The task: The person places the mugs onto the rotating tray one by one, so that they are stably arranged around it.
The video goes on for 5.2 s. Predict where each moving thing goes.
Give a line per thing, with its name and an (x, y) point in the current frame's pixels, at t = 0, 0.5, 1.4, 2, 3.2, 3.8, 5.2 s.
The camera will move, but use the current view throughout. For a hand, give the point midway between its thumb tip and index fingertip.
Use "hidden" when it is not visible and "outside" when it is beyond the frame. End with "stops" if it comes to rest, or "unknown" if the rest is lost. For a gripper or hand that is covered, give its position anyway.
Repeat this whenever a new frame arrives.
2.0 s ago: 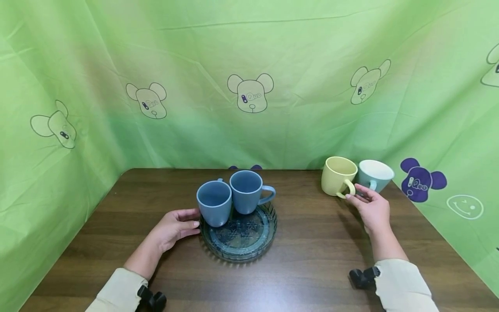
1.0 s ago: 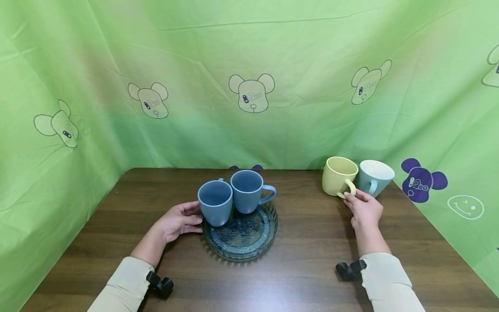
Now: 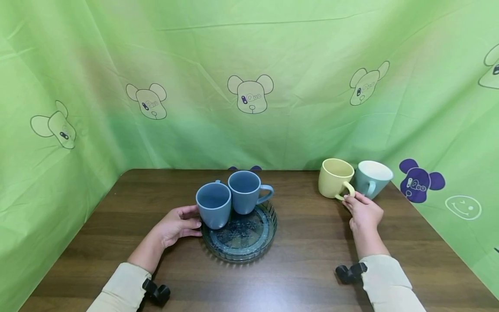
yellow mug: (335, 179) (332, 180) (328, 180) (324, 183) (320, 188) (320, 190) (303, 193)
blue mug: (214, 205) (214, 205) (214, 205) (214, 205) (213, 211) (213, 214) (215, 219)
blue mug: (244, 192) (244, 192) (244, 192) (244, 192) (237, 190) (235, 191) (229, 189)
right hand: (361, 193) (359, 193) (359, 195) (358, 197) (356, 202) (356, 205) (341, 209)

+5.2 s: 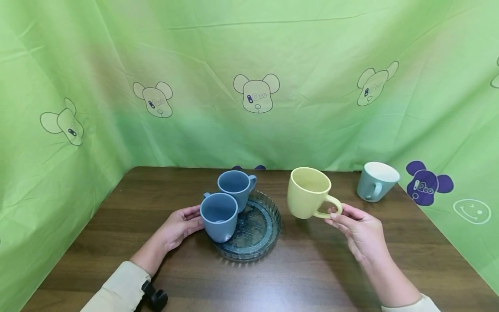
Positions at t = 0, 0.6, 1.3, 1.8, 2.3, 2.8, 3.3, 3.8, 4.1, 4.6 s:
yellow mug: (308, 193) (297, 194) (284, 189) (274, 187) (266, 190) (263, 194) stops
right hand: (346, 210) (335, 211) (322, 205) (311, 203) (301, 205) (295, 210) (295, 214) (297, 211) (297, 210) (297, 206)

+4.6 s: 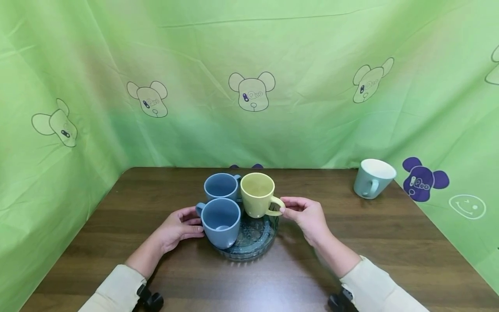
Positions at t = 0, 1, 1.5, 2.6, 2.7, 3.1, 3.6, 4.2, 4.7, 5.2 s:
right hand: (294, 205) (291, 197) (296, 195) (317, 197) (320, 197) (336, 195) (349, 194) (364, 190) (376, 189) (384, 188)

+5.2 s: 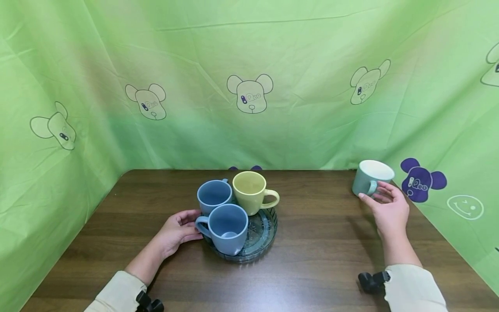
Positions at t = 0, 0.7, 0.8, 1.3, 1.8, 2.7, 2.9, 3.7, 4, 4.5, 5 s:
teal mug with white interior: (373, 179) (373, 179) (373, 179) (373, 179) (370, 179) (371, 179) (371, 179) (357, 177) (352, 177) (345, 177) (342, 178)
right hand: (381, 189) (381, 191) (381, 191) (382, 190) (391, 191) (398, 190) (398, 189) (387, 187) (383, 187) (379, 188) (376, 188)

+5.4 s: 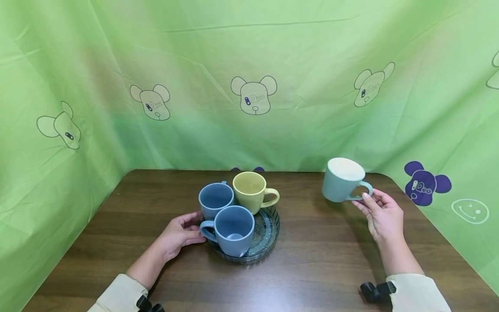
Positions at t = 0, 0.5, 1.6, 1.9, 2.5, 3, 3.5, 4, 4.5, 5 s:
yellow mug: (249, 192) (249, 192) (248, 190) (247, 189) (243, 188) (240, 188) (240, 187) (235, 188) stops
teal mug with white interior: (343, 180) (339, 180) (325, 182) (321, 185) (312, 188) (303, 189) (296, 192) (289, 192) (286, 192) (280, 192)
blue mug: (234, 231) (235, 231) (236, 231) (238, 230) (243, 230) (247, 230) (248, 230) (253, 229) stops
blue mug: (216, 200) (216, 200) (215, 202) (215, 203) (214, 208) (215, 211) (215, 212) (216, 218) stops
right hand: (377, 192) (375, 193) (364, 194) (360, 197) (351, 199) (342, 201) (333, 201) (326, 200) (322, 199) (317, 199)

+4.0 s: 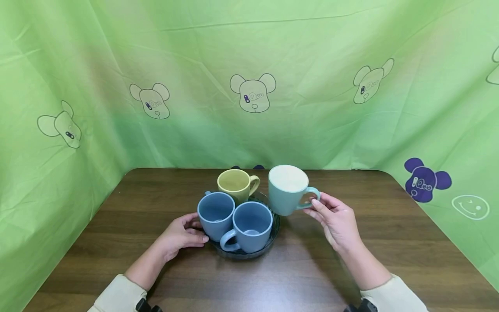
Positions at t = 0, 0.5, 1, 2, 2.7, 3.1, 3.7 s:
teal mug with white interior: (288, 190) (285, 189) (279, 189) (264, 186) (260, 188) stops
right hand: (325, 197) (320, 196) (316, 196) (299, 197) (292, 203) (292, 208) (294, 207)

